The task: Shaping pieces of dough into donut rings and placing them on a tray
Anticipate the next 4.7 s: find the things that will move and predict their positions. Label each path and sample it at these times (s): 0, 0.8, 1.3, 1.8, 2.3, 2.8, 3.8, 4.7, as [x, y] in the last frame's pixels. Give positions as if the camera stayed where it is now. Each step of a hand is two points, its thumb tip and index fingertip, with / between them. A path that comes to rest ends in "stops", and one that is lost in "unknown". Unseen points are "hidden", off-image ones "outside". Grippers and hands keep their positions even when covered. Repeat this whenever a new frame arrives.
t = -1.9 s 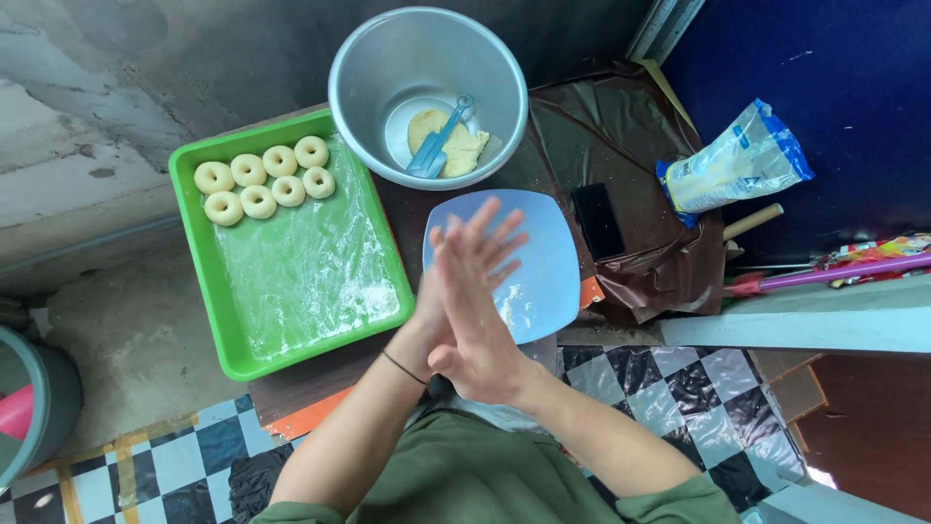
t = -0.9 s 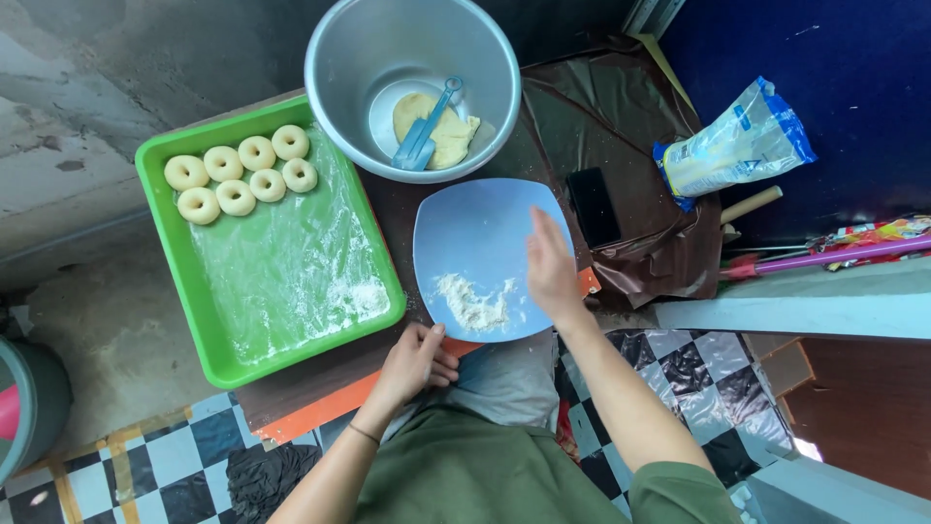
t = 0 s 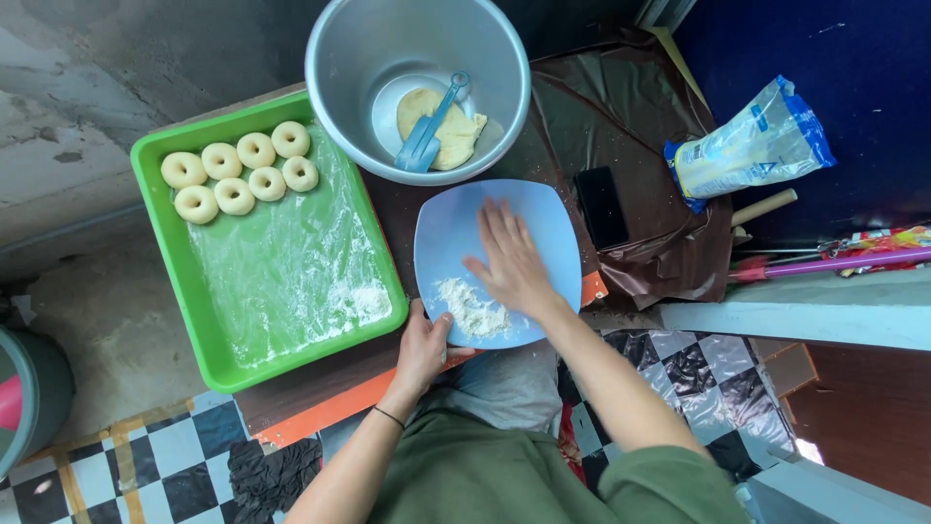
small pale dough ball: hidden hidden [525, 262] [524, 239] hidden hidden [513, 257] [515, 257]
right hand: [464, 259]/[480, 212] [501, 265]/[495, 231] [526, 269]/[515, 248] [528, 239]/[523, 223] [529, 237]/[519, 211] [496, 260]/[484, 233] [510, 267]/[510, 247] [505, 265]/[508, 245]

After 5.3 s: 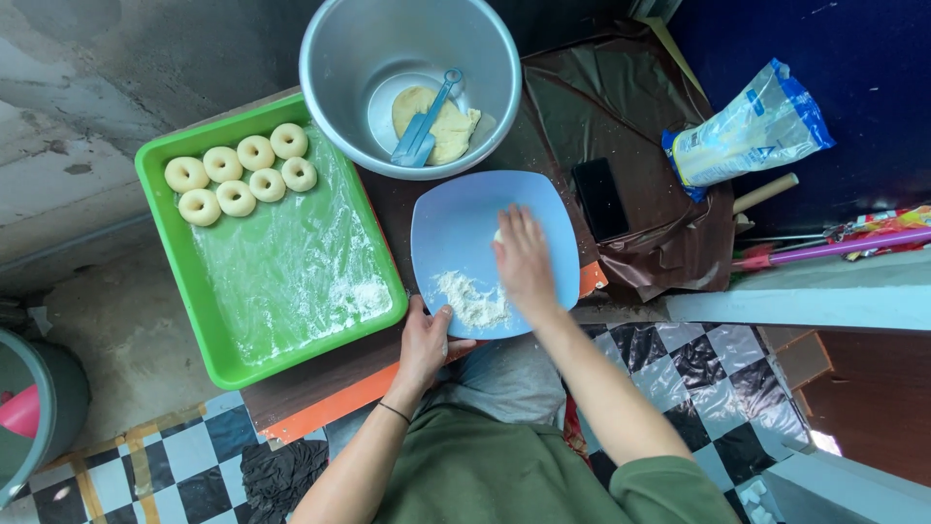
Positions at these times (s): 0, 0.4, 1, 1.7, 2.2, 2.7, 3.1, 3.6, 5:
right hand: [491, 241]/[493, 212] [504, 237]/[514, 230] [480, 239]/[474, 220] [500, 252]/[492, 237] [501, 238]/[516, 225] [502, 232]/[507, 220] [509, 241]/[507, 224] [501, 225]/[517, 208] [508, 250]/[500, 234]

